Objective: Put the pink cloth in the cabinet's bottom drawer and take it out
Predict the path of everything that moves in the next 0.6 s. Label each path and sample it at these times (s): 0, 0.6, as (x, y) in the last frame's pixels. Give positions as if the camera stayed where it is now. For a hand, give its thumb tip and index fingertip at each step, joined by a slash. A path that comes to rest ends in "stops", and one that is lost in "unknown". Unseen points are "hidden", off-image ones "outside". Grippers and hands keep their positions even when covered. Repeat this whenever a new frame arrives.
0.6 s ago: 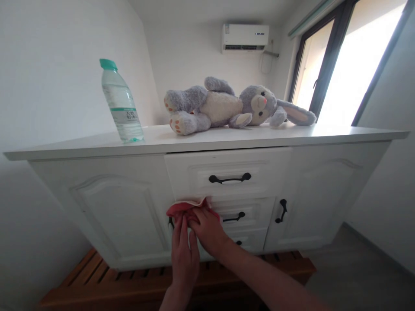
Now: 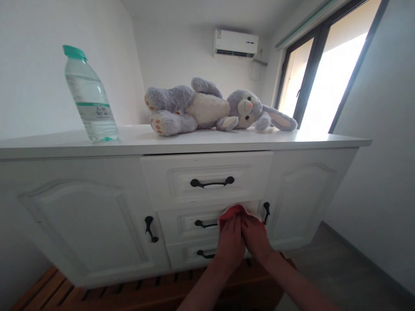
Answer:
pink and white cloth: (238, 213) (184, 225)
left hand: (240, 235)/(240, 218) (183, 244)/(185, 227)
right hand: (242, 228)/(234, 222) (186, 238)/(179, 228)

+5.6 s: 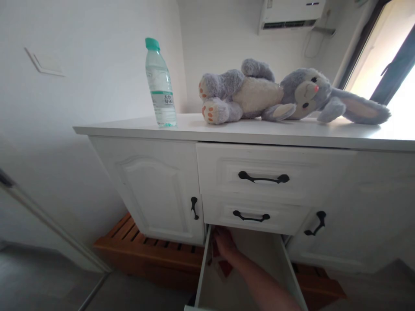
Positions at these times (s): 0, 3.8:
white bottom drawer with black handle: (243, 289) (246, 243)

